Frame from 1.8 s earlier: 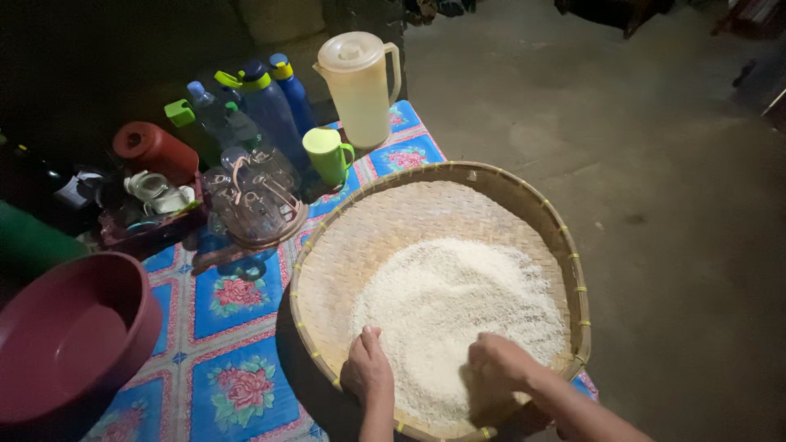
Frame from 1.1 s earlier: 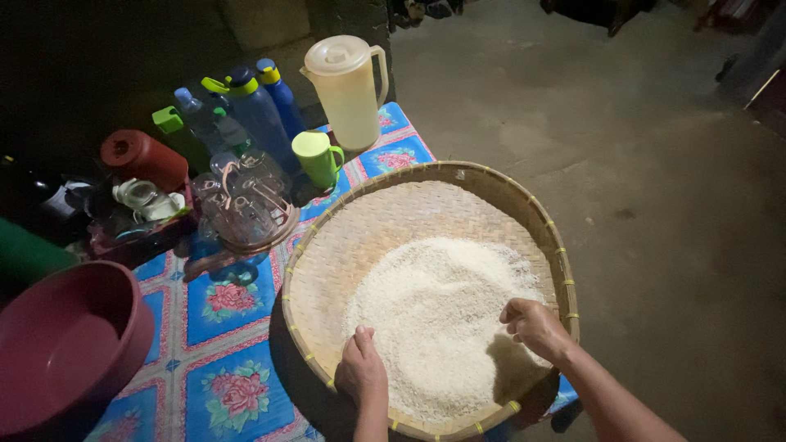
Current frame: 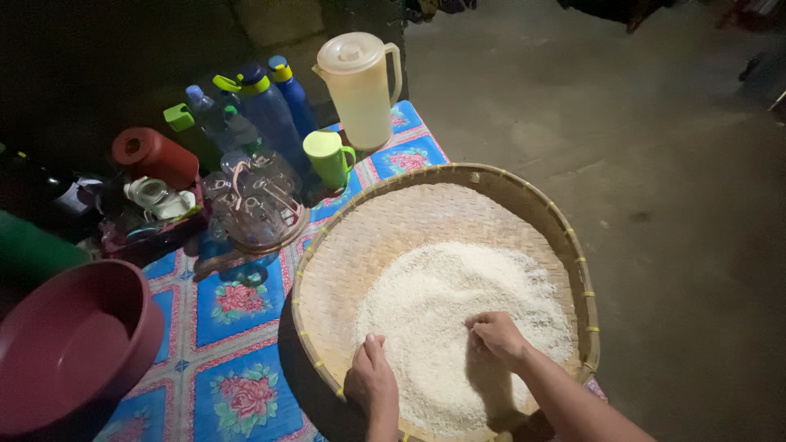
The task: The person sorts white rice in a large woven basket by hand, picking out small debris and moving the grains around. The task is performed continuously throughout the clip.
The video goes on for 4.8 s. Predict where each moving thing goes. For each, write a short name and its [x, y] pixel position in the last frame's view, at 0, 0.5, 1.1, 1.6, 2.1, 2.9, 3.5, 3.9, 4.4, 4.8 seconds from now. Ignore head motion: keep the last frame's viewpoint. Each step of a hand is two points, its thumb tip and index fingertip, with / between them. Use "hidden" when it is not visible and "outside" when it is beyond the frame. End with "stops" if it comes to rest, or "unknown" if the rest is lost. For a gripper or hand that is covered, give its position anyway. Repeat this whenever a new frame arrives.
right hand: [475, 331]/[465, 330] [475, 336]/[464, 335] [460, 334]/[459, 339] [473, 328]/[456, 334] [474, 339]/[455, 336] [463, 343]/[453, 347] [484, 349]/[464, 336] [499, 327]/[473, 318] [494, 300]/[472, 309] [486, 306]/[471, 310]

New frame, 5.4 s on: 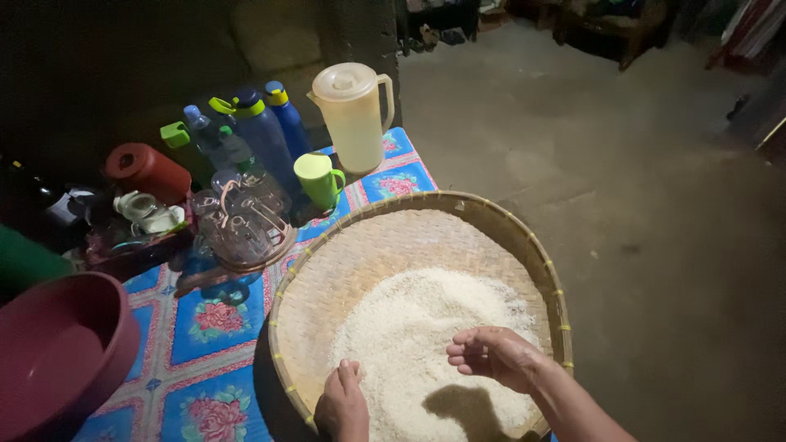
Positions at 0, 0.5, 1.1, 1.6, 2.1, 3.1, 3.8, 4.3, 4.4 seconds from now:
right hand: [465, 333]/[455, 341] [460, 340]/[457, 350] [460, 356]/[457, 360] [510, 314]/[503, 311] [550, 289]/[552, 282] [431, 357]/[430, 356] [497, 346]/[490, 342] [496, 308]/[486, 307] [494, 308]/[485, 307]

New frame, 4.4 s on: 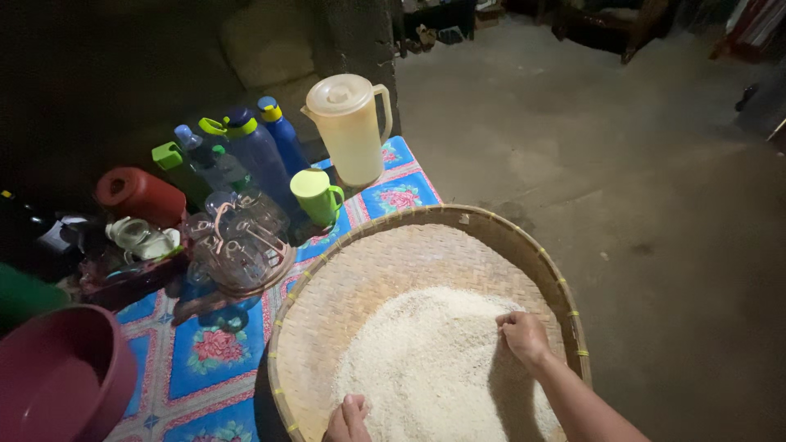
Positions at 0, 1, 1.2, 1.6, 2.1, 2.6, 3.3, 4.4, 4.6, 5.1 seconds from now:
pile of white rice: [437, 366] [443, 376] [443, 376] [443, 376] [450, 383] [452, 386] [450, 380] [450, 380] [450, 380] [437, 363]
right hand: [506, 328]/[496, 326] [496, 338]/[486, 342] [498, 340]/[485, 345] [491, 369]/[490, 363] [447, 391]/[450, 393] [443, 397]/[443, 398] [442, 391]/[443, 399] [612, 326]/[614, 322] [618, 330]/[621, 305] [501, 316]/[503, 322]

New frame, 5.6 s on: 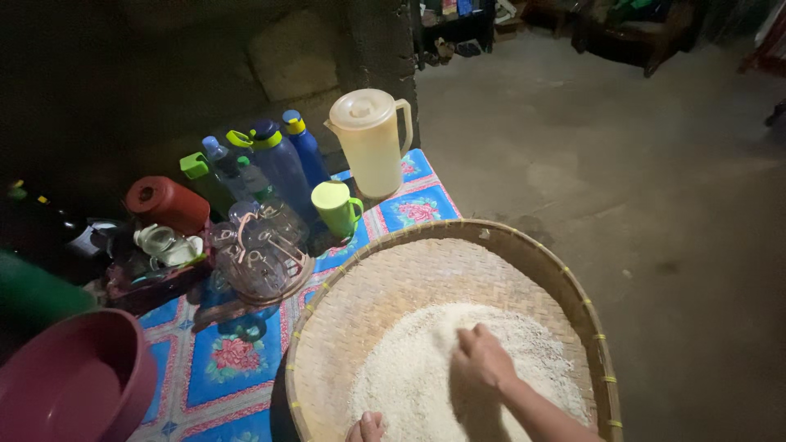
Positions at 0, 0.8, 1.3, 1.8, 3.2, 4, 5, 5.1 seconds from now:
pile of white rice: [464, 373] [472, 406] [472, 408] [474, 405] [458, 385] [472, 381] [474, 400] [473, 399]
left hand: [361, 404]/[371, 409] [371, 417]/[386, 422] [371, 418]/[386, 420] [372, 418]/[385, 427] [368, 414]/[378, 415] [370, 415]/[384, 423] stops
right hand: [457, 348]/[458, 345] [542, 394]/[530, 397] [559, 418]/[533, 409] outside [514, 329]/[501, 319] [437, 386]/[431, 387] [491, 423]/[481, 410] [476, 415]/[467, 407]

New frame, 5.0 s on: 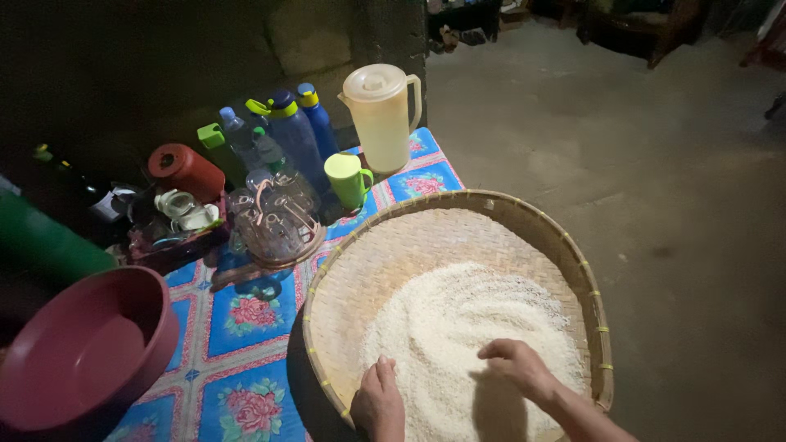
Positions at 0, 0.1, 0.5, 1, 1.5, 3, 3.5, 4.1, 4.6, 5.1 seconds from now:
left hand: [380, 358]/[392, 366] [379, 359]/[391, 368] [380, 358]/[391, 367] [381, 358]/[393, 364] [381, 358]/[393, 364] [379, 363]/[390, 372] [377, 361]/[389, 369] [377, 359]/[390, 369] [374, 360]/[387, 368] [369, 355]/[379, 355]
right hand: [486, 367]/[477, 358] [473, 360]/[464, 356] [425, 342]/[418, 343] [415, 338]/[419, 343] [426, 340]/[423, 345] outside [444, 408]/[436, 403] [502, 344]/[502, 322] [446, 436]/[434, 423] outside/[411, 439]

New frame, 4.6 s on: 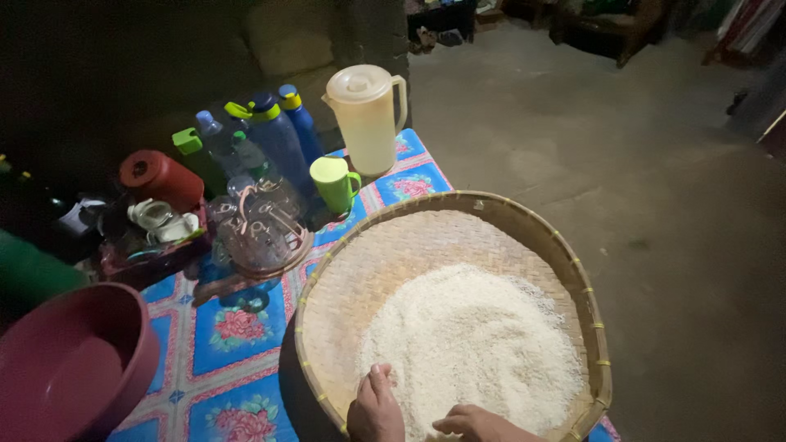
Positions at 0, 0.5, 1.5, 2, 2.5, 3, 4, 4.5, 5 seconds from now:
right hand: [451, 441]/[438, 427] outside [489, 318]/[479, 306] [509, 399]/[494, 395] outside [451, 387]/[442, 377] [415, 396]/[409, 402] [432, 382]/[432, 389] [464, 371]/[461, 384]

